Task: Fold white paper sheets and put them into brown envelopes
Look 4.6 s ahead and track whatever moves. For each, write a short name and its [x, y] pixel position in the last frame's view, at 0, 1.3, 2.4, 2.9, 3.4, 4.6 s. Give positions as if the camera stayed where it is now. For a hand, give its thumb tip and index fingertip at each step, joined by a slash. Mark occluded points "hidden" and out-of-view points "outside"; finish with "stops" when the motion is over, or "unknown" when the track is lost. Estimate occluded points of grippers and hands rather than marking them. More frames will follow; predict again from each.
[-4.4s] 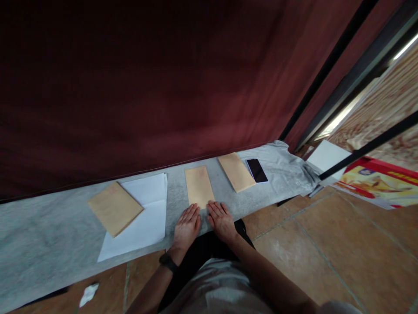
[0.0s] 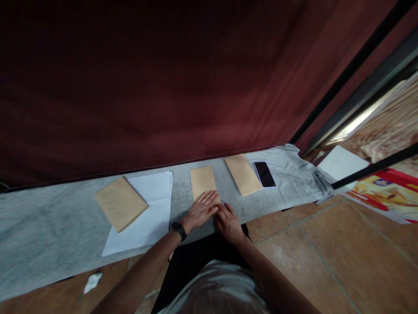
left hand: [217, 210]/[219, 196] [218, 233]/[217, 211] [214, 233]/[210, 212] [206, 229]/[203, 212] [218, 202]/[218, 190] [218, 216]/[219, 201]
right hand: [218, 220]/[212, 212] [211, 190]/[210, 181] [213, 222]/[212, 206] [216, 221]/[217, 205] stops

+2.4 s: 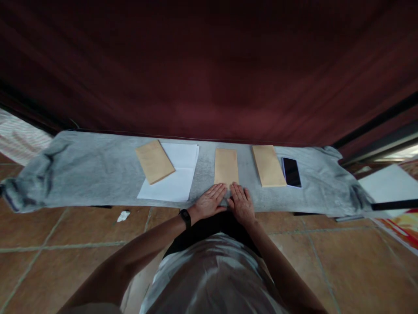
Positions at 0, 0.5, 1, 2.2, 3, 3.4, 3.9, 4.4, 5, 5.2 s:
brown paper envelope: [226, 168] [226, 168] [226, 168] [226, 168] [226, 168] [226, 168] [226, 168] [219, 159] [224, 170] [224, 170]
left hand: [227, 210]/[228, 190] [221, 204]/[221, 188] [237, 184]/[238, 173] [235, 196]/[238, 184] [224, 207]/[224, 190] [223, 207]/[223, 191] [228, 192]/[228, 187] [222, 172]/[224, 173] [224, 193]/[227, 197] [226, 202]/[227, 192]
right hand: [229, 200]/[231, 186] [231, 200]/[236, 187] [231, 200]/[235, 187] [232, 200]/[235, 187] [236, 200]/[236, 189] [233, 200]/[233, 189] [241, 191]/[238, 183] [240, 186]/[237, 178] [231, 202]/[229, 191] [231, 201]/[229, 190]

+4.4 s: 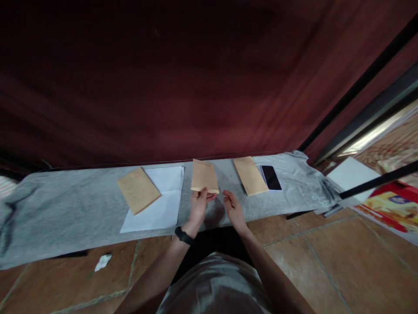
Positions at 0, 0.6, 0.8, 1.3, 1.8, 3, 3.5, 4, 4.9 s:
brown paper envelope: [204, 177] [211, 187] stops
left hand: [208, 189]/[210, 190] [213, 209]/[216, 214] [216, 218]/[215, 207] [214, 221]/[214, 207] [213, 222]/[210, 206] [220, 227]/[218, 208] [216, 226]/[211, 207] [210, 225]/[204, 208] [218, 204]/[218, 193]
right hand: [227, 200]/[223, 192] [221, 217]/[218, 206] [220, 216]/[217, 206] [217, 217]/[214, 207] [218, 217]/[217, 206] [217, 218]/[215, 207] [220, 217]/[218, 205] [222, 215]/[222, 204] [212, 218]/[212, 208]

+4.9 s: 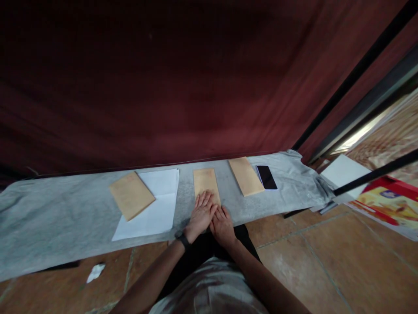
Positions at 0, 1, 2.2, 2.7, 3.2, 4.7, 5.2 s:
left hand: [214, 206]/[214, 195] [213, 182]/[214, 173] [210, 214]/[214, 202] [208, 218]/[209, 203] unknown

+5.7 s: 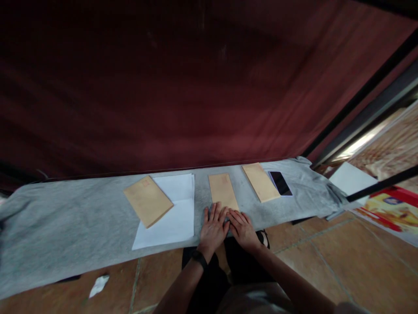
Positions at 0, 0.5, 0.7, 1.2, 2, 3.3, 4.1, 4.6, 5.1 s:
left hand: [227, 223]/[228, 208] [229, 223]/[229, 209] [229, 222]/[229, 208] [229, 222]/[229, 208] [231, 226]/[230, 211] [236, 194]/[230, 185] [238, 204]/[233, 193] [235, 226]/[232, 211] [238, 231]/[229, 212]
right hand: [232, 226]/[226, 214] [233, 225]/[227, 215] [233, 225]/[228, 215] [233, 225]/[228, 215] [238, 223]/[232, 214] [239, 226]/[234, 214] [240, 225]/[234, 216] [238, 225]/[231, 213] [245, 225]/[239, 213]

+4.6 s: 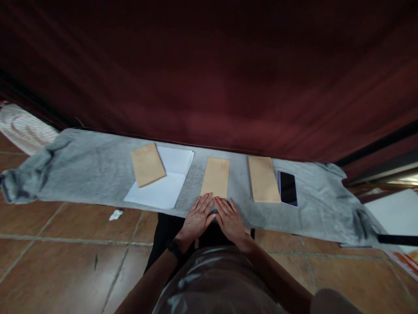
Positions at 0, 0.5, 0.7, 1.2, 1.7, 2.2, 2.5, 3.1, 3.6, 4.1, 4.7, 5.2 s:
brown paper envelope: [216, 178] [216, 178] [216, 178] [216, 178] [215, 177] [223, 171] [225, 180] [222, 184] [229, 178] [267, 177] [267, 178] [264, 178]
left hand: [214, 215]/[216, 199] [217, 220]/[214, 200] [217, 222]/[216, 201] [212, 211]/[209, 199] [207, 194]/[203, 186] [231, 191]/[228, 184] [223, 199]/[217, 195] [220, 204]/[215, 196] [229, 205]/[220, 193] [241, 206]/[235, 199] [232, 208]/[229, 206] [223, 206]/[223, 204]
right hand: [218, 215]/[214, 201] [225, 217]/[223, 204] [220, 219]/[218, 205] [222, 218]/[220, 206] [219, 209]/[217, 199] [231, 196]/[227, 195] [230, 203]/[228, 204] [231, 213]/[229, 199] unknown

